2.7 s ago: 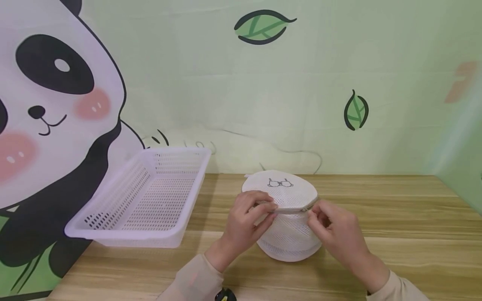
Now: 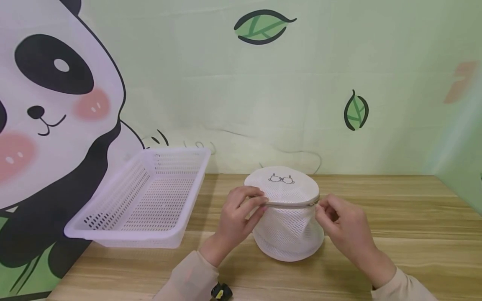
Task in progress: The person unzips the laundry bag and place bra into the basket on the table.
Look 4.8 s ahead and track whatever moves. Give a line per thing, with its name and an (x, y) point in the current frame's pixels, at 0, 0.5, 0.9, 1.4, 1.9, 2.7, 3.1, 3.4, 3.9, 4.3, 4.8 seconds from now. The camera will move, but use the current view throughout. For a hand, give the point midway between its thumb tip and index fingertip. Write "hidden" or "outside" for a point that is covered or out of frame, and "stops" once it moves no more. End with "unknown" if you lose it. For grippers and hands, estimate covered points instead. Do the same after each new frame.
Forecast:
left hand: (262, 199) (260, 198) (260, 197) (258, 195) (257, 193) (273, 202) (279, 207) (280, 208) (277, 209) stops
right hand: (311, 206) (313, 205) (312, 205) (310, 207) (306, 210) (301, 213) (298, 214) (295, 215) (291, 218) (290, 222) (289, 222)

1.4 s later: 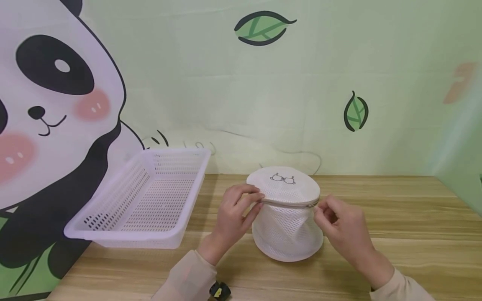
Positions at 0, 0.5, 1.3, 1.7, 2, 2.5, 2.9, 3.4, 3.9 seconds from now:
left hand: (258, 196) (257, 194) (273, 203) (279, 208) (280, 209) (277, 209) stops
right hand: (310, 208) (306, 210) (301, 213) (298, 215) (295, 216) (291, 218) stops

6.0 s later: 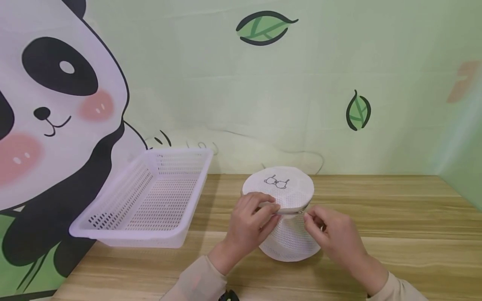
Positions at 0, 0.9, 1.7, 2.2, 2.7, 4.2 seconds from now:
right hand: (299, 216) (301, 213) (304, 209) (307, 206) (310, 204) (302, 212)

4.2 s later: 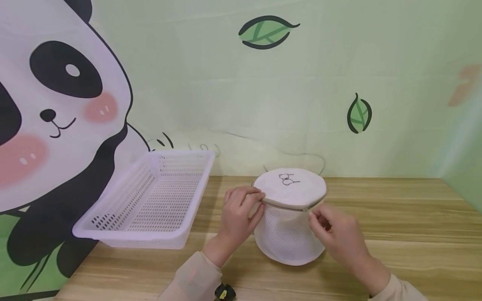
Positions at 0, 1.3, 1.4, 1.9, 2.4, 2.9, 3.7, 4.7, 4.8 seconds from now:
left hand: (260, 195) (286, 211) (285, 210) (281, 209) (278, 209) (277, 208) (275, 207) (271, 204) (270, 204)
right hand: (303, 214) (297, 217) (297, 218) (293, 223) (292, 224) (292, 222) (295, 219) (300, 216) (302, 215)

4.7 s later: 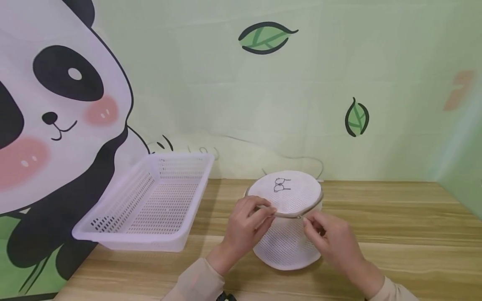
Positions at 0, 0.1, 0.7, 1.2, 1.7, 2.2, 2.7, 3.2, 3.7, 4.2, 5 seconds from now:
left hand: (269, 207) (269, 207) (263, 202) (257, 199) (254, 196) (253, 195) (256, 198) (265, 202) (275, 209) (282, 215) (279, 217)
right hand: (298, 219) (300, 218) (307, 213) (311, 209) (310, 209) (310, 212) (308, 213) (304, 215) (298, 221) (293, 225) (288, 228)

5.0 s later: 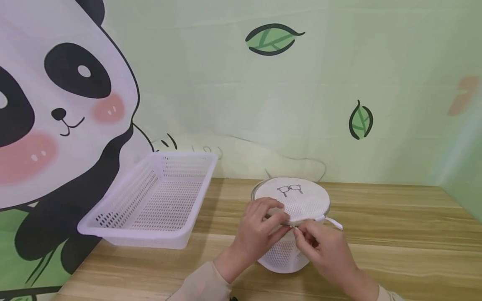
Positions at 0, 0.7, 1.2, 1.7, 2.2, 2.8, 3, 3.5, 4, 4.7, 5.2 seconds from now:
left hand: (282, 217) (278, 214) (277, 214) (276, 213) (275, 213) (276, 213) (276, 213) (277, 215) (268, 207) (258, 198) (258, 198)
right hand: (291, 228) (295, 228) (298, 227) (301, 226) (301, 224) (302, 224) (304, 222) (310, 216) (313, 205) (300, 196) (293, 197)

